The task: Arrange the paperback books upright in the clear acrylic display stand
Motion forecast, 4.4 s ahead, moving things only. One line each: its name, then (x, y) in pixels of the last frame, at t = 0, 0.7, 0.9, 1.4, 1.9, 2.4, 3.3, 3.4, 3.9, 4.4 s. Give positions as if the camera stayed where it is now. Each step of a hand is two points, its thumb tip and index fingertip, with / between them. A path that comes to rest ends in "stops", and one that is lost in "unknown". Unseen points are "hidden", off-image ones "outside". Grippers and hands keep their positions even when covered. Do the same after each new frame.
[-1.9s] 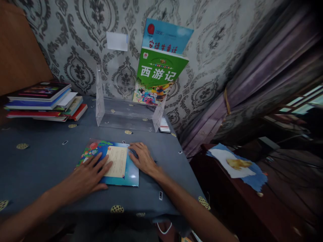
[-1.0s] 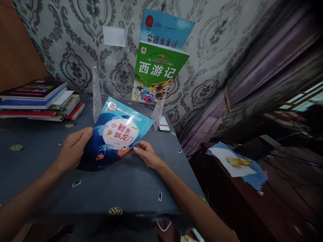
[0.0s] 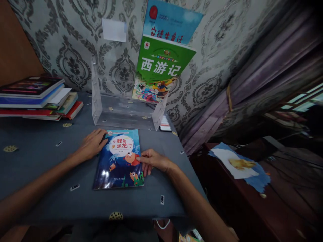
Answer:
left hand: (107, 139)/(108, 136) (107, 139)/(111, 135) (108, 139)/(111, 136) (108, 139)/(111, 135) (106, 138)/(109, 132) (131, 152)/(135, 147) (137, 164)/(141, 163) (135, 172)/(142, 172) (130, 180)/(141, 182) (128, 185)/(139, 185)
right hand: (131, 158)/(139, 165) (107, 146)/(106, 135) (119, 144)/(118, 135) (132, 140)/(130, 134) (137, 138)/(132, 133) (141, 136)/(133, 130) (140, 134)/(136, 131) (140, 134)/(136, 131) (137, 139)/(134, 134) (133, 167)/(132, 151)

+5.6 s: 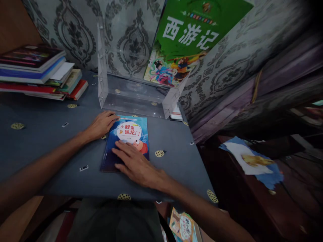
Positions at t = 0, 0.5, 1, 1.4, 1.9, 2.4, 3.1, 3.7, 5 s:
left hand: (115, 120)/(120, 119) (116, 122)/(119, 114) (120, 123)/(123, 123) (116, 119)/(121, 118) (115, 116)/(124, 118) (112, 113)/(124, 116) (112, 113)/(120, 114) (118, 121)/(117, 114) (115, 123)/(117, 118)
right hand: (114, 166)/(109, 151) (133, 145)/(132, 134) (133, 144)/(134, 133) (140, 135)/(148, 122) (144, 136)/(139, 132) (141, 135)/(139, 132) (144, 129)/(140, 130) (145, 120)/(146, 125) (134, 127)/(133, 119)

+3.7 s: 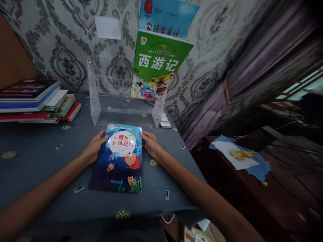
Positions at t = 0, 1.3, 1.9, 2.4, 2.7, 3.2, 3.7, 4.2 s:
blue paperback with cartoon carp cover: (120, 156) (121, 155) (121, 155) (121, 155) (121, 155) (121, 155) (117, 155) (109, 152)
left hand: (111, 136)/(110, 129) (108, 138)/(110, 133) (108, 138)/(110, 134) (137, 160)/(140, 153) (139, 163)/(141, 155) (139, 180)/(144, 169) (137, 190)/(141, 188) (102, 179)/(95, 187)
right hand: (136, 132)/(138, 136) (127, 139)/(126, 132) (137, 135)/(131, 129) (138, 134)/(131, 130) (136, 135)/(130, 130) (132, 138)/(128, 133) (132, 141)/(130, 135) (133, 173)/(133, 165)

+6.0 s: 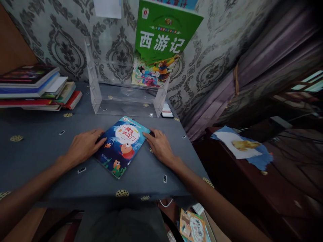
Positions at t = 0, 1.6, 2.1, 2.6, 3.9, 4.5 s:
blue paperback with cartoon carp cover: (121, 145) (127, 138) (137, 104) (133, 149) (137, 146) (134, 143)
left hand: (104, 137)/(103, 134) (114, 127)/(112, 128) unknown
right hand: (147, 139)/(142, 134) (144, 135)/(141, 129) (151, 114)/(146, 111) (155, 135)/(147, 132) (122, 134)/(118, 124) (144, 136)/(142, 126)

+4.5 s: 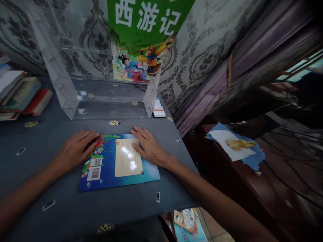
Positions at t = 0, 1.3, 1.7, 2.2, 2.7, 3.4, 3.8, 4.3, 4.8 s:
blue paperback with cartoon carp cover: (119, 160) (119, 160) (119, 160) (119, 160) (119, 160) (103, 132) (99, 156) (98, 146) (99, 144)
left hand: (97, 144)/(100, 136) (86, 139)/(93, 133) (85, 136)/(91, 132) (83, 135)/(91, 132) (122, 187)/(123, 164) (65, 119)/(77, 122) (84, 149)/(81, 151) (115, 185)/(116, 166) (114, 176)/(117, 166)
right hand: (132, 144)/(129, 131) (133, 145)/(132, 132) (117, 154)/(114, 142) (85, 155)/(84, 145) (117, 144)/(111, 137) (144, 134)/(143, 133) (118, 139)/(123, 138) (122, 128)/(124, 126) (128, 143)/(125, 143)

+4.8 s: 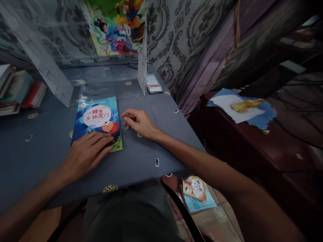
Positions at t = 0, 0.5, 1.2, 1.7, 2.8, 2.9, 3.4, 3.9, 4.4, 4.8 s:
blue paperback with cartoon carp cover: (96, 123) (96, 123) (96, 123) (96, 126) (95, 127) (95, 127) (93, 130) (91, 132) stops
left hand: (111, 147)/(114, 140) (108, 145)/(114, 139) (109, 149)/(114, 142) (104, 143)/(108, 143) (104, 141)/(108, 141) (104, 141)/(108, 142) (108, 146)/(111, 144) (109, 138)/(110, 137) (108, 106)/(109, 104) (115, 117)/(109, 114)
right hand: (124, 119)/(121, 119) (122, 121)/(119, 121) (122, 122)/(119, 122) (122, 121)/(119, 122) (117, 138)/(112, 132) (114, 140)/(110, 135) (112, 142)/(114, 143) (120, 151)/(117, 145) (120, 156)/(120, 150) (109, 183)/(117, 179)

